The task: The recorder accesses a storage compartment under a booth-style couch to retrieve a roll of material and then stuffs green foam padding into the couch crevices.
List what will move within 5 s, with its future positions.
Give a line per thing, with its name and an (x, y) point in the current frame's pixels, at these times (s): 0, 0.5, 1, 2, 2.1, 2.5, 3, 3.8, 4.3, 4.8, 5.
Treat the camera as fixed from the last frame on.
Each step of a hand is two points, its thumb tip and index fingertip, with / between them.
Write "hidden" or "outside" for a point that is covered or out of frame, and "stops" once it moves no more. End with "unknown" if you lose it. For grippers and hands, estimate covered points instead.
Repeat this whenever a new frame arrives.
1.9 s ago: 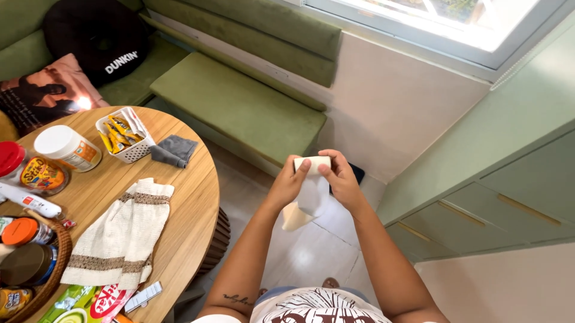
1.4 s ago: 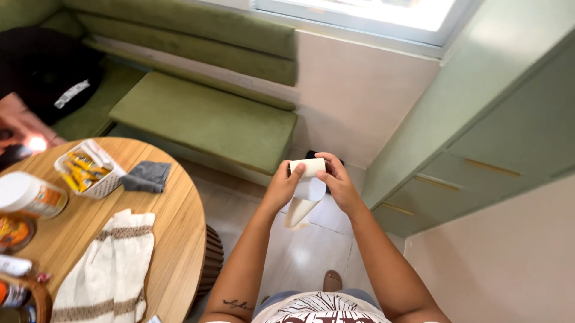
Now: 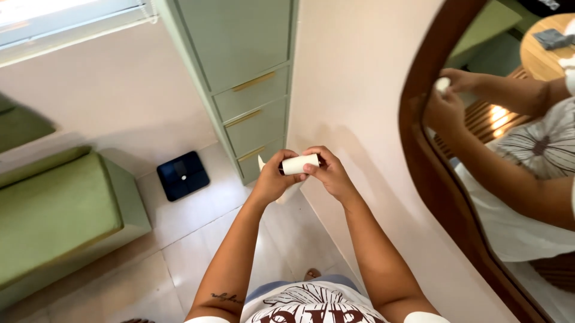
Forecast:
white roll of sheet material: (300, 164) (317, 164) (240, 140) (226, 172) (220, 170) (208, 181) (192, 194) (144, 248) outside outside outside
left hand: (305, 174)/(297, 159) (322, 171)/(313, 164) (248, 146)/(238, 142) (220, 173)/(218, 164) (218, 179)/(212, 166) (209, 193)/(195, 179) (195, 206)/(183, 189) (138, 253)/(133, 243) outside outside outside
right hand: (306, 165)/(304, 156) (329, 177)/(324, 164) (313, 182)/(313, 178) (233, 170)/(228, 156) (231, 164)/(226, 155) (225, 168)/(214, 162) (204, 184)/(198, 175) (153, 249)/(139, 234) outside/(88, 318) outside outside

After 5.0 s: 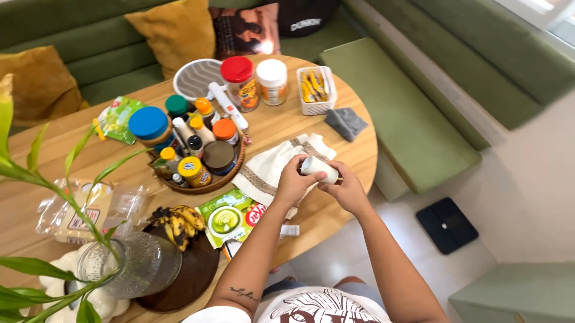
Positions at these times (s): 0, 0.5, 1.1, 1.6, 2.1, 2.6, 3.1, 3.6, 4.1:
white roll of sheet material: (320, 170) (276, 147) (257, 149) (260, 146) (253, 145) (253, 145) (253, 145) (253, 145) hidden
left hand: (325, 174)/(314, 160) (281, 150)/(268, 145) (263, 153)/(258, 148) (264, 155)/(257, 155) (264, 169)/(260, 168) (321, 162)/(318, 163) (427, 164)/(423, 165) (448, 138)/(445, 139) (420, 112)/(418, 114)
right hand: (319, 185)/(325, 165) (285, 148)/(283, 137) (259, 151)/(258, 149) (275, 138)/(275, 135) (282, 154)/(283, 153) (337, 162)/(337, 162) (433, 173)/(432, 174) (470, 143)/(469, 145) (450, 111)/(448, 113)

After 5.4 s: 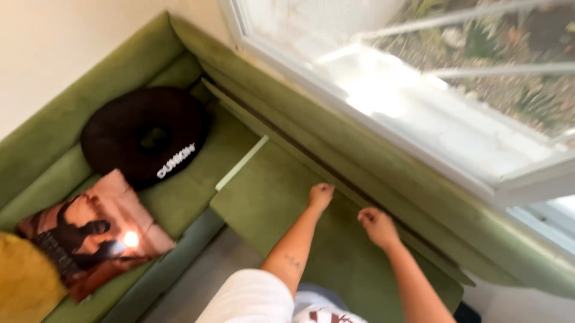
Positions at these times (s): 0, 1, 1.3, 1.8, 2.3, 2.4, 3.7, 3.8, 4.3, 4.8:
long green padded backrest panel: (323, 170) (323, 170) (323, 170) (323, 170) (323, 170) (323, 170) (298, 163) (300, 169) stops
green rectangular seat cushion: (332, 242) (332, 242) (332, 242) (332, 242) (273, 168) (275, 165) (298, 194) stops
green velvet seat cushion: (207, 170) (207, 170) (207, 170) (227, 146) (221, 135) (220, 131) (217, 104) stops
left hand: (333, 185)/(333, 186) (259, 150)/(261, 151) (242, 158)/(245, 159) (264, 140)/(270, 132) (259, 131)/(254, 130) (255, 129)/(249, 129) (271, 132)/(266, 129) (276, 131)/(271, 134) (273, 127)/(275, 126) (275, 125)/(268, 127)
right hand: (360, 217)/(362, 214) (287, 162)/(287, 161) (259, 155)/(260, 152) (252, 151)/(256, 146) (255, 149)/(255, 143) (255, 149)/(255, 143) (320, 173)/(322, 176) (329, 175)/(330, 179) (333, 164)/(327, 163) (338, 174)/(338, 177)

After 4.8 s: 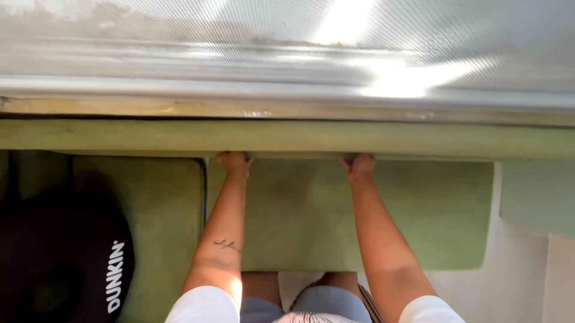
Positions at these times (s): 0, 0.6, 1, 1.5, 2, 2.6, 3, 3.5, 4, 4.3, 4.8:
long green padded backrest panel: (287, 136) (287, 136) (287, 136) (287, 136) (301, 96) (323, 86) (329, 91) (316, 52) (320, 60) (318, 60) outside
long green padded backrest panel: (296, 156) hidden hidden hidden (371, 160) stops
left hand: (236, 138)/(228, 144) (235, 143)/(224, 140) (244, 147)/(237, 141) (228, 159)/(237, 156) (203, 110)/(245, 93) (206, 116)/(254, 83) (186, 104)/(234, 68) (116, 72)/(175, 24) (137, 82)/(174, 38) (123, 85)/(172, 17) (123, 26)/outside
right hand: (365, 142)/(363, 141) (368, 150)/(363, 144) (359, 149)/(358, 145) (353, 165)/(348, 160) (451, 121)/(395, 104) (473, 120)/(421, 93) (519, 122)/(474, 85) (517, 75)/(455, 68) (523, 83)/(472, 51) (503, 87)/(449, 62) outside

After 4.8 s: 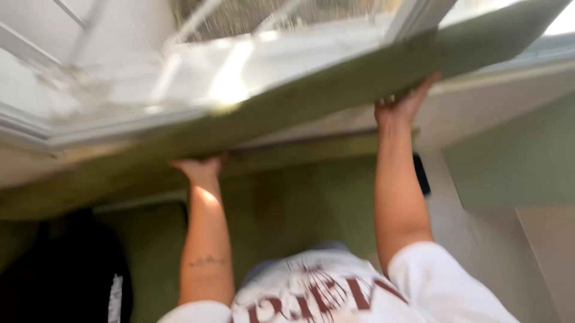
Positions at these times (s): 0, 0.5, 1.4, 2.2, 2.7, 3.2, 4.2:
long green padded backrest panel: (292, 106) (290, 132) (280, 236) (406, 256) stops
long green padded backrest panel: (296, 154) (296, 154) (296, 154) (264, 216) (269, 216) (247, 236) (255, 274)
left hand: (167, 161)/(190, 135) (180, 174)/(204, 154) (247, 238)/(252, 244) (261, 216)/(253, 198) (257, 208)/(259, 201) (268, 227)/(273, 223) (284, 267)/(284, 256)
right hand: (438, 84)/(411, 73) (444, 101)/(417, 82) (394, 226)/(390, 225) (315, 216)/(313, 194) (326, 213)/(328, 202) (344, 236)/(347, 222) (356, 271)/(351, 260)

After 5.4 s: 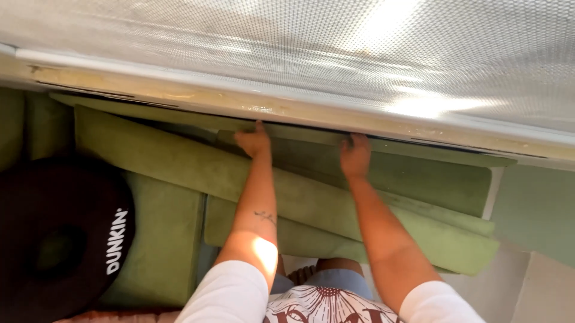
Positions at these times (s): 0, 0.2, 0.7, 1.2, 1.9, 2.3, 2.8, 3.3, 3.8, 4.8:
long green padded backrest panel: (296, 133) (304, 137) (304, 136) (305, 138) (311, 145) (309, 148) (316, 152) (308, 149) (291, 141) (282, 137)
left hand: (259, 122)/(241, 131) (252, 121)/(225, 135) (237, 118)/(216, 129) (247, 124)/(229, 132) (251, 131)/(232, 136) (250, 137)/(224, 142) (253, 137)/(234, 137) (253, 128)/(233, 130) (232, 129)/(214, 134) (263, 182)/(253, 163)
right hand: (338, 147)/(348, 133) (372, 136)/(370, 148) (379, 132)/(377, 135) (374, 135)/(381, 139) (385, 146)/(384, 147) (382, 154)/(380, 157) (382, 159)/(382, 162) (383, 155)/(380, 154) (367, 134)/(369, 140) (322, 168)/(329, 162)

